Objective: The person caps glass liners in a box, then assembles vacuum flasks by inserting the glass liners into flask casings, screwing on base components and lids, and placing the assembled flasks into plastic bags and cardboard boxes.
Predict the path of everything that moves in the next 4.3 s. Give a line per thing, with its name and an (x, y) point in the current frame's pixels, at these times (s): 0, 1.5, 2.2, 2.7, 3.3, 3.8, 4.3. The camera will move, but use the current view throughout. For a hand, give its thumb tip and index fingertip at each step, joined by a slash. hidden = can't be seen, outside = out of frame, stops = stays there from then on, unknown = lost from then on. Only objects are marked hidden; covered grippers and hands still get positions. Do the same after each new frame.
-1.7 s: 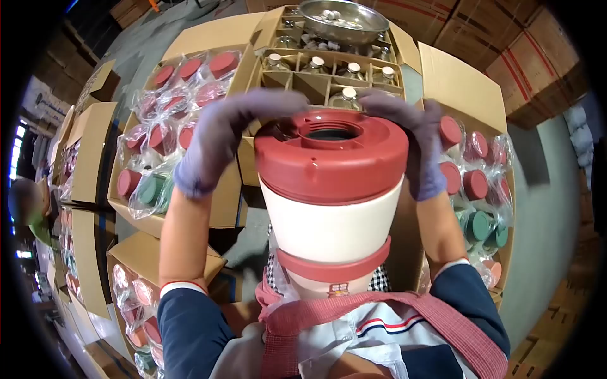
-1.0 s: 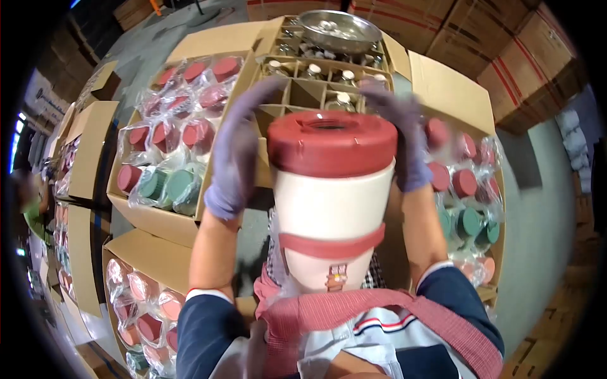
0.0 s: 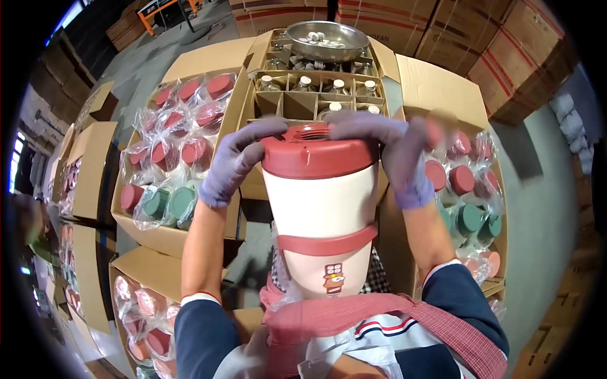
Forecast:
white flask with red trim: (322, 213) (303, 235) (336, 218) (336, 218) (336, 218) (336, 218) (327, 230)
clear plastic bag: (284, 289) (284, 289) (284, 108) (356, 69) (355, 129) (321, 192) (310, 191)
left hand: (270, 151)/(282, 129) (319, 180)/(326, 153) (259, 66)/(252, 53) (300, 65)/(297, 48) (250, 194)/(252, 193) (265, 246)/(271, 234) (267, 244)/(271, 230)
right hand: (425, 119)/(334, 136) (403, 107)/(346, 132) (463, 91)/(402, 98) (333, 74)/(332, 60) (410, 156)/(408, 135) (371, 268)/(384, 259) (388, 282)/(389, 277)

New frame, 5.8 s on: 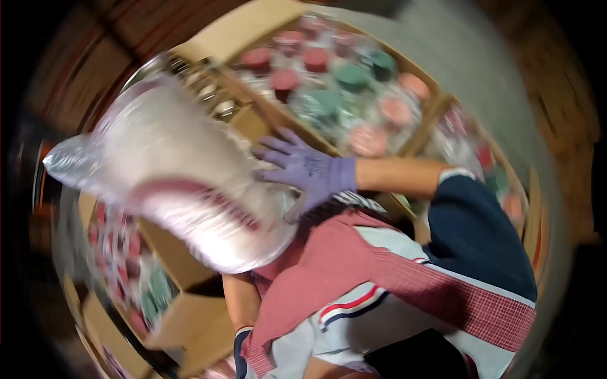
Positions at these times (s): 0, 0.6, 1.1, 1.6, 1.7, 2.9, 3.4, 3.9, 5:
white flask with red trim: (190, 175) (493, 158) (436, 155) (436, 155) (436, 155) hidden hidden hidden hidden
clear plastic bag: (171, 171) (467, 143) (424, 162) (424, 162) hidden hidden hidden hidden hidden
green flask casing: hidden (420, 185) (420, 185) (414, 196) (422, 186) (160, 223) (170, 219) (212, 180) (192, 147)
clear plastic bag: hidden (418, 185) (418, 185) hidden hidden (130, 183) (103, 183) (229, 198) (266, 224)
dark green flask base: hidden hidden hidden hidden hidden hidden (119, 202) (153, 134) (173, 121)
left hand: (226, 202)/(240, 183) (365, 143)/(369, 132) (360, 154)/(361, 147) (366, 160)/(363, 150) (363, 164)/(361, 151) (89, 133)/(77, 105) (82, 200)/(70, 186) (172, 171)/(166, 155) (119, 128)/(130, 120)
right hand: (279, 196)/(255, 171) (479, 195)/(486, 183) (443, 178)/(449, 178) (423, 195)/(425, 192) (438, 195)/(435, 185) (91, 105)/(87, 109) (129, 127)/(119, 116) (153, 80)/(149, 81) (176, 106)/(176, 112)

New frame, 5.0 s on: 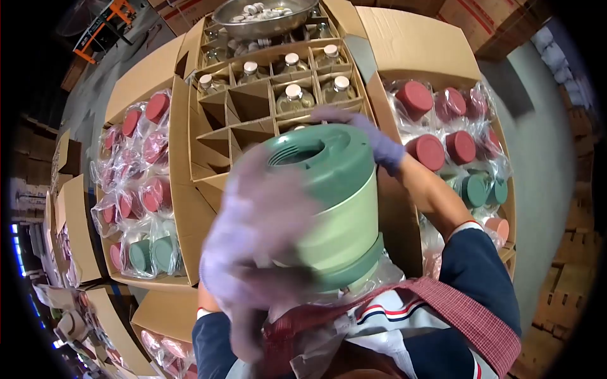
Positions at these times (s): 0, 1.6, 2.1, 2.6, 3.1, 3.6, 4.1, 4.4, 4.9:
green flask casing: (327, 227) (329, 204) (329, 204) (337, 255) (326, 232) (326, 232) (326, 232) (327, 235) (329, 252)
dark green flask base: (318, 161) (310, 58) (347, 91) (347, 91) (347, 91) (316, 49) (295, 111) (316, 151) (326, 213)
silver glass liner: (301, 128) (301, 128) (291, 113) (293, 215) (330, 193) (315, 170) (315, 170) hidden hidden
left hand: (230, 162)/(247, 114) (254, 67)/(259, 56) (292, 112)/(282, 91) (147, 297)/(133, 30) (328, 222)/(325, 179) (340, 77)/(335, 29) (249, 126)/(267, 71) (294, 202)/(299, 134) (285, 241)/(300, 204)
right hand: (326, 124)/(314, 121) (327, 66)/(330, 44) (379, 90)/(370, 91) (401, 154)/(343, 152) (368, 118)/(328, 110) (321, 43)/(316, 36) (374, 45)/(322, 71) (352, 82)/(313, 112) (388, 189)/(359, 192)

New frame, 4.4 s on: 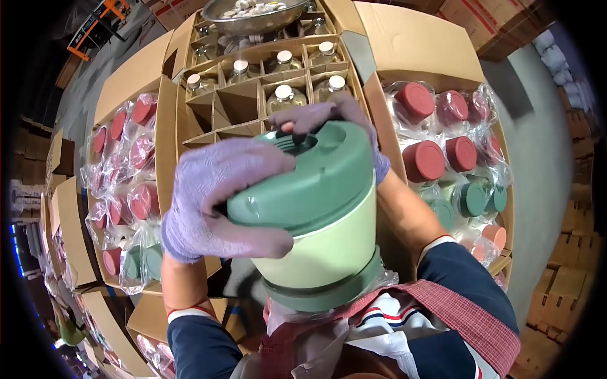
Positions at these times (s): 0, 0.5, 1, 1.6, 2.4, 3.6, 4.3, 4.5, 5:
green flask casing: (318, 251) (320, 270) (326, 344) (347, 376) (339, 287) (329, 281) (337, 285) (346, 261) (361, 293)
clear plastic bag: (318, 313) (318, 313) (318, 313) (318, 313) (318, 313) (318, 313) (318, 313) (337, 332) (303, 364)
dark green flask base: (303, 175) (313, 251) outside outside (330, 276) (326, 263) (360, 276) (352, 199) (393, 251)
left hand: (275, 247)/(280, 169) (263, 299)/(282, 251) outside outside (260, 358)/(254, 318) outside/(283, 371) outside (308, 355)/(282, 323) (229, 348)/(225, 334)
right hand: (346, 96)/(300, 133) (381, 246)/(348, 240) outside unknown

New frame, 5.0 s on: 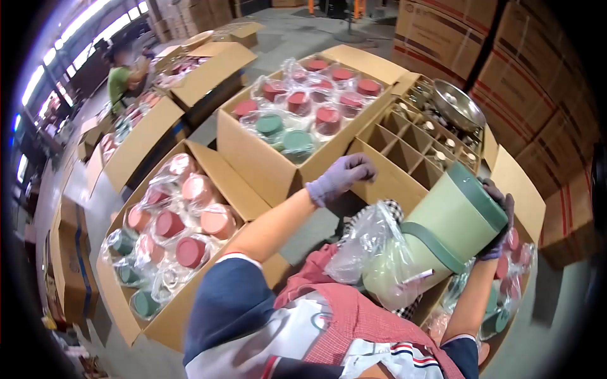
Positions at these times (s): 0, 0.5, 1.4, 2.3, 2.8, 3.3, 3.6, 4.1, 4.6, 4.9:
green flask casing: (434, 242) (436, 247) (447, 252) (380, 219) (385, 126) (374, 119) (376, 123) (322, 71) (250, 109) (250, 109)
clear plastic bag: (375, 251) (359, 257) (384, 246) (358, 240) (368, 181) (370, 177) (374, 177) (322, 115) (275, 130) (275, 130)
dark green flask base: (479, 194) (487, 212) (494, 227) hidden hidden hidden hidden hidden hidden hidden
white flask with red trim: (246, 111) (246, 111) (246, 111) (246, 111) (246, 111) (244, 113) (241, 109) (227, 67) (204, 97) (226, 90)
red flask base: hidden hidden hidden hidden hidden hidden hidden (264, 47) (230, 70) (259, 62)
left hand: (374, 180)/(380, 174) (373, 233)/(376, 229) (429, 212)/(432, 201) (321, 128)/(340, 133) (267, 110)/(254, 107) (264, 118)/(264, 118) (264, 116)/(263, 114) (203, 55)/(201, 57) (188, 90)/(183, 88) (211, 91)/(204, 84)
right hand: (506, 194)/(486, 189) (511, 213)/(499, 206) (516, 214)/(506, 223) (416, 253)/(422, 234) (413, 163)/(416, 157) (408, 146)/(413, 144) (406, 144)/(411, 142) (331, 89)/(333, 87) (278, 100)/(279, 95) (351, 101)/(350, 94)

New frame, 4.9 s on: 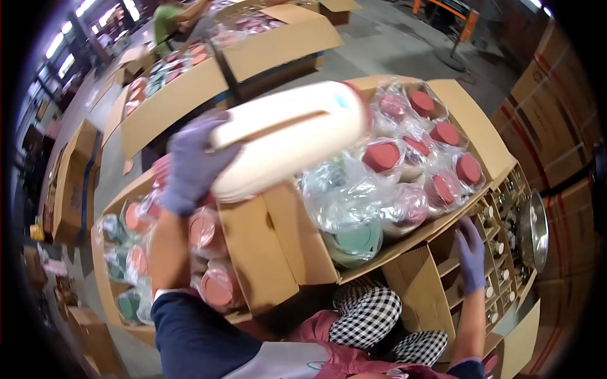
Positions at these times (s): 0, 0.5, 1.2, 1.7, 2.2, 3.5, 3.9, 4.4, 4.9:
white flask with red trim: (275, 140) outside outside outside (444, 375) (419, 358) (419, 358) (419, 358) (394, 358)
red flask base: (358, 109) hidden (468, 372) (493, 375) (494, 368) (481, 253) (474, 245) stops
silver glass liner: hidden hidden hidden hidden hidden hidden (505, 343) (510, 363) (471, 375)
left hand: (239, 147)/(229, 122) outside (495, 362)/(490, 364) outside outside/(517, 372) (480, 255)/(478, 253) (493, 329)/(485, 335) unknown

